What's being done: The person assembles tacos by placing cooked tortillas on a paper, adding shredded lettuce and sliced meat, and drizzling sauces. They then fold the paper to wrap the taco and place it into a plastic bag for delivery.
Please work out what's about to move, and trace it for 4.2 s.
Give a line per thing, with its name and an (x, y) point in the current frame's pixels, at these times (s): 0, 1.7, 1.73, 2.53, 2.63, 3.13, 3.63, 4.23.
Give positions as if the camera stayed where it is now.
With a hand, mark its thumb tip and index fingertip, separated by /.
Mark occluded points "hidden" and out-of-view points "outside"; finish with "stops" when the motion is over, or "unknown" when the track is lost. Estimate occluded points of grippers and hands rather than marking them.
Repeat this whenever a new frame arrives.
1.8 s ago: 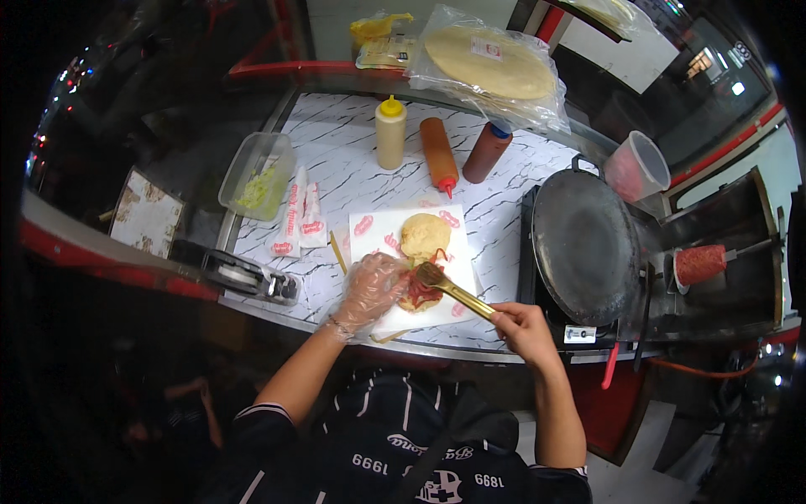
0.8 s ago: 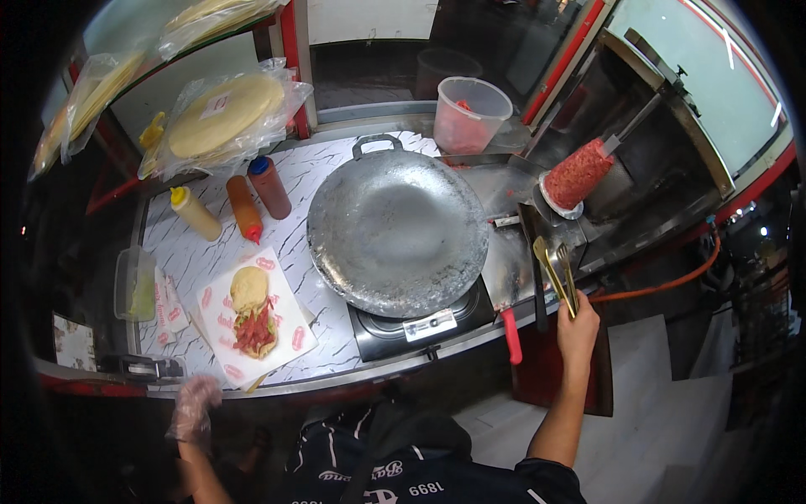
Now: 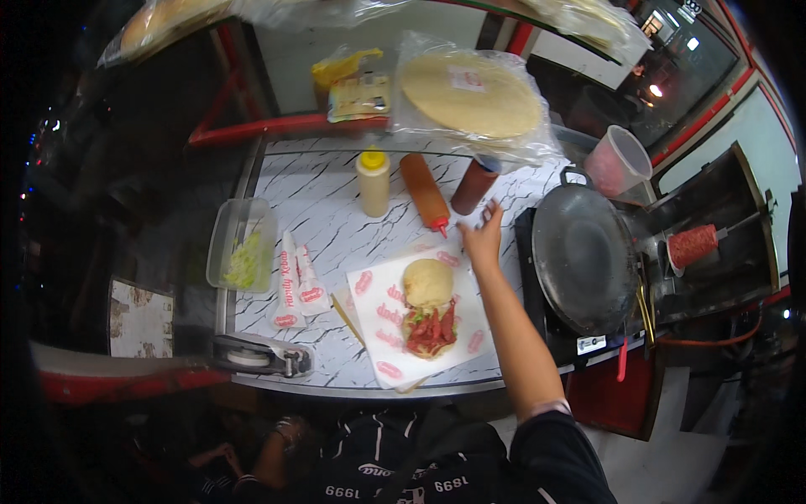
dark red sauce bottle with blue cap: (475, 185) (539, 311) (527, 302) (471, 187) stops
orange sauce bottle with red cap: (424, 192) (424, 192) (424, 192) (424, 192) (424, 192) (483, 253) (506, 300) (529, 304)
right hand: (458, 220)/(491, 199) (529, 315)/(555, 250) (535, 303)/(554, 241) (493, 196)/(484, 199) (463, 210)/(474, 203) (479, 257)/(484, 233) (502, 302)/(516, 272) (519, 310)/(537, 276)

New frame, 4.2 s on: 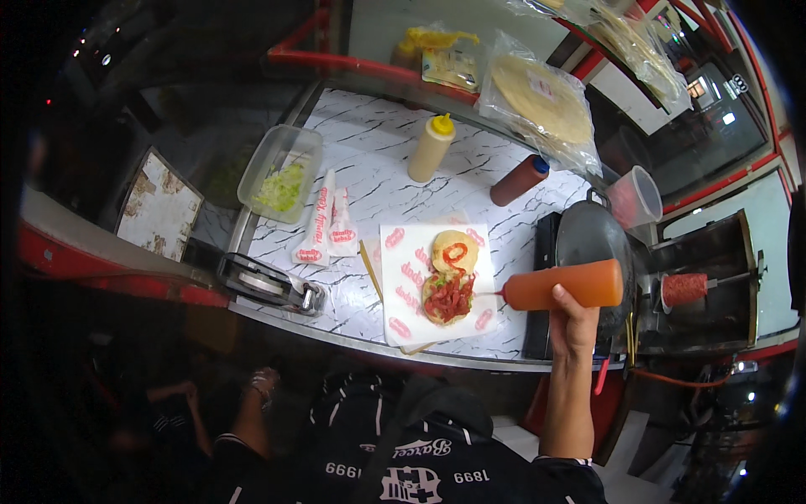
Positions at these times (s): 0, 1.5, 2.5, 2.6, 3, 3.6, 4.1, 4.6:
orange sauce bottle with red cap: (562, 286) (578, 269) (565, 236) (557, 235) (597, 212) (483, 163) stops
mayonnaise bottle with yellow cap: (431, 149) (431, 149) (431, 149) (431, 149) (431, 149) (431, 149) (429, 143) (610, 264)
right hand: (548, 292)/(566, 269) (569, 261)/(592, 241) (552, 234)/(576, 214) (555, 233)/(578, 213) (571, 221)/(594, 191) (488, 172)/(500, 171) (408, 167)/(430, 150) (592, 267)/(612, 223)

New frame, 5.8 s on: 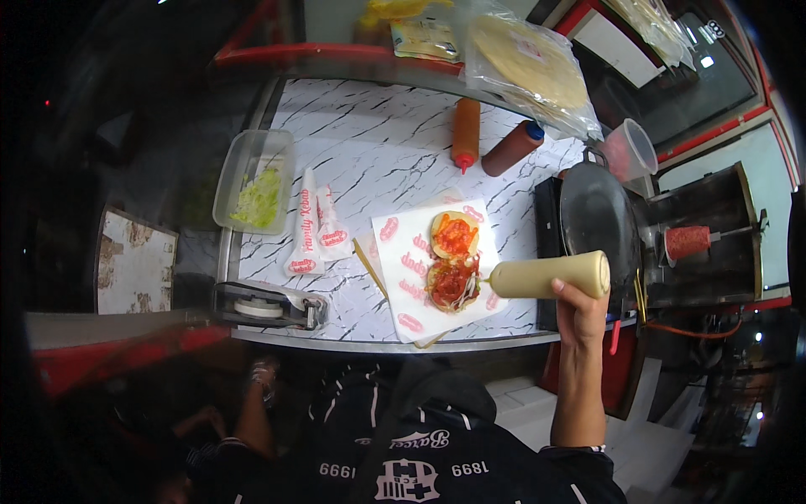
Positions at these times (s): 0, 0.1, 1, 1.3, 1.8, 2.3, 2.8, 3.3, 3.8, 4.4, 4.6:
mayonnaise bottle with yellow cap: (548, 277) (539, 284) (540, 247) (537, 245) (521, 224) (508, 282) (525, 223) (423, 126) stops
left hand: (275, 361)/(274, 358) (274, 359)/(273, 353) (299, 398)/(298, 394) (294, 392)/(292, 386) (291, 382)/(291, 386) (290, 389)/(289, 390) (288, 372)/(288, 374) (280, 386)/(279, 389) (415, 260)/(415, 252) (443, 212)/(436, 211) (453, 217)/(444, 216)
right hand: (553, 286)/(570, 262) (552, 284)/(568, 259) (555, 233)/(570, 210) (554, 229)/(570, 206) (539, 220)/(556, 197) (527, 277)/(548, 243) (533, 203)/(510, 198) (450, 113)/(431, 107) (510, 270)/(507, 259) (511, 347)/(514, 339) (502, 346)/(504, 337)

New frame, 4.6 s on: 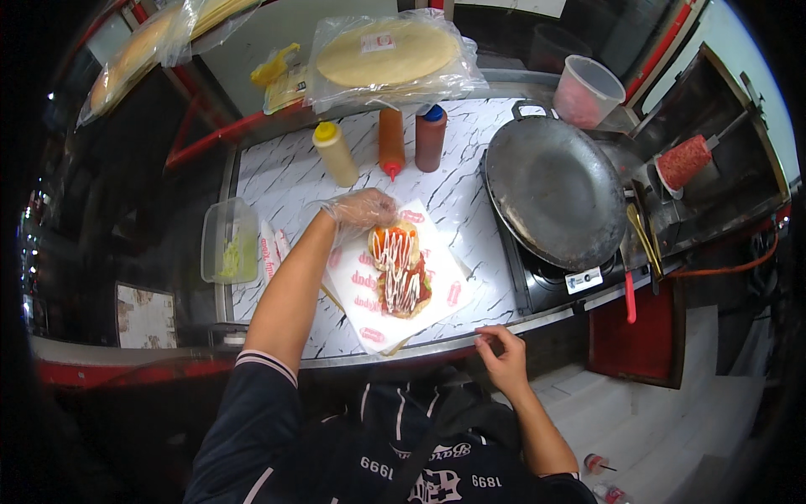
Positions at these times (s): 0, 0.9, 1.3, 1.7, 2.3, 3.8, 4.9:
top bun half: (394, 246) (405, 282) (399, 241) (394, 238) hidden hidden hidden
bottom bun with lettuce and meat: (404, 290) (409, 296) (402, 256) (396, 256) hidden hidden hidden
white wrapping paper with red logos: (397, 277) (397, 277) (392, 273) (392, 267) (401, 241) (405, 262) (392, 272)
left hand: (394, 224)/(387, 226) (404, 311)/(411, 289) (391, 270)/(402, 252) (346, 273)/(351, 247) (430, 261)/(418, 224) (431, 242)/(411, 208) (344, 290)/(372, 304)
right hand: (478, 341)/(479, 331) (400, 353)/(395, 341) (404, 347)/(403, 343) (402, 325)/(402, 320) (418, 217)/(420, 214) (458, 282)/(466, 277) (415, 289)/(394, 272)

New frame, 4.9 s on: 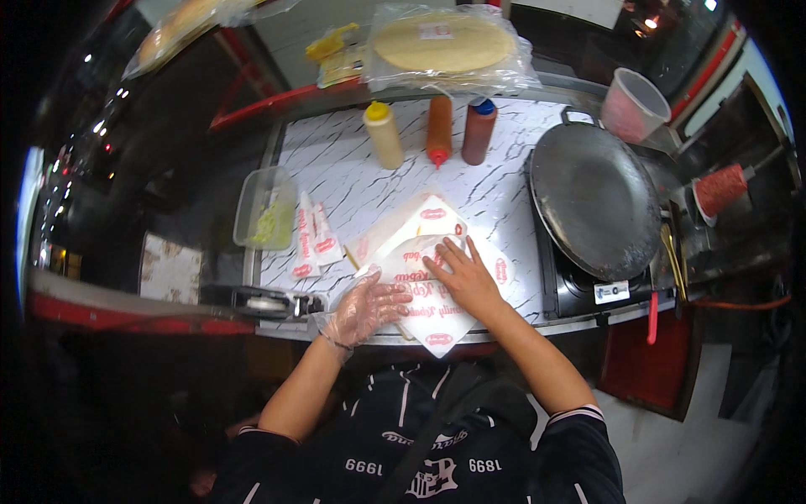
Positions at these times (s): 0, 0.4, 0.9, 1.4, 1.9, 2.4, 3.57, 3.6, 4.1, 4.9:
white wrapping paper with red logos: (426, 260) (417, 261) (434, 256) (438, 247) (432, 250) (437, 251) (438, 259) (438, 259) (430, 260) (362, 245)
left hand: (376, 270)/(402, 289) (376, 267)/(383, 280) (445, 273)/(438, 244) (450, 282)/(446, 248) (433, 284)/(435, 253) (427, 280)/(424, 260) (401, 248)/(408, 235) (397, 248)/(401, 239) (428, 262)/(423, 241) (371, 247)/(377, 228)
right hand: (446, 279)/(428, 259) (443, 279)/(424, 259) (459, 282)/(450, 262) (435, 212)/(442, 197) (440, 226)/(427, 214) (447, 270)/(440, 258) (448, 290)/(439, 271) (448, 290)/(438, 271) (448, 299)/(439, 278) (458, 318)/(459, 290)

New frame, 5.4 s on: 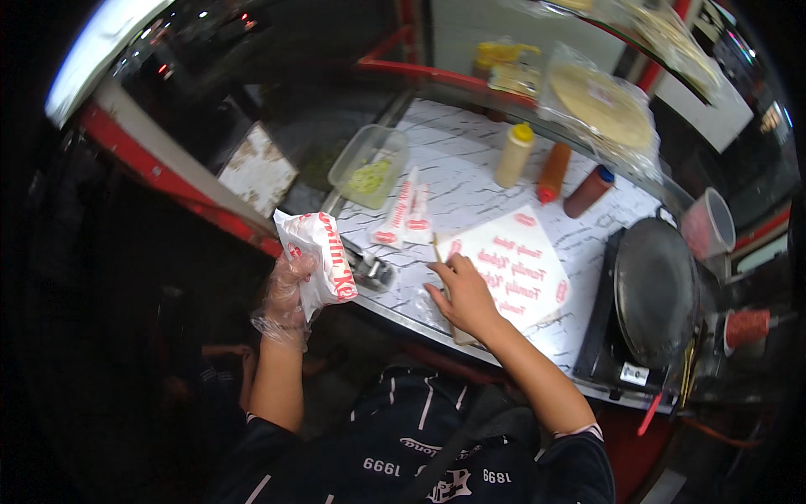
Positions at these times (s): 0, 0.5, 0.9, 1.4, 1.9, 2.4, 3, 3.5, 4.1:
white wrapping paper with red logos: (319, 258) (292, 278) (318, 264) (376, 258) (428, 279) (500, 283) stops
left hand: (310, 261)/(321, 232) (292, 279)/(293, 256) (323, 260)/(321, 243) (372, 246)/(377, 241) (424, 270)/(446, 262) (476, 304)/(476, 302) (467, 343)/(504, 299) (461, 323)/(496, 287) (460, 307)/(498, 275)
right hand: (428, 291)/(430, 267) (381, 275)/(383, 280) (411, 275)/(420, 274) (395, 252)/(424, 253) (445, 277)/(453, 280) (550, 327)/(555, 337) (519, 248)/(511, 255) (473, 216)/(475, 221) (515, 219)/(517, 215)

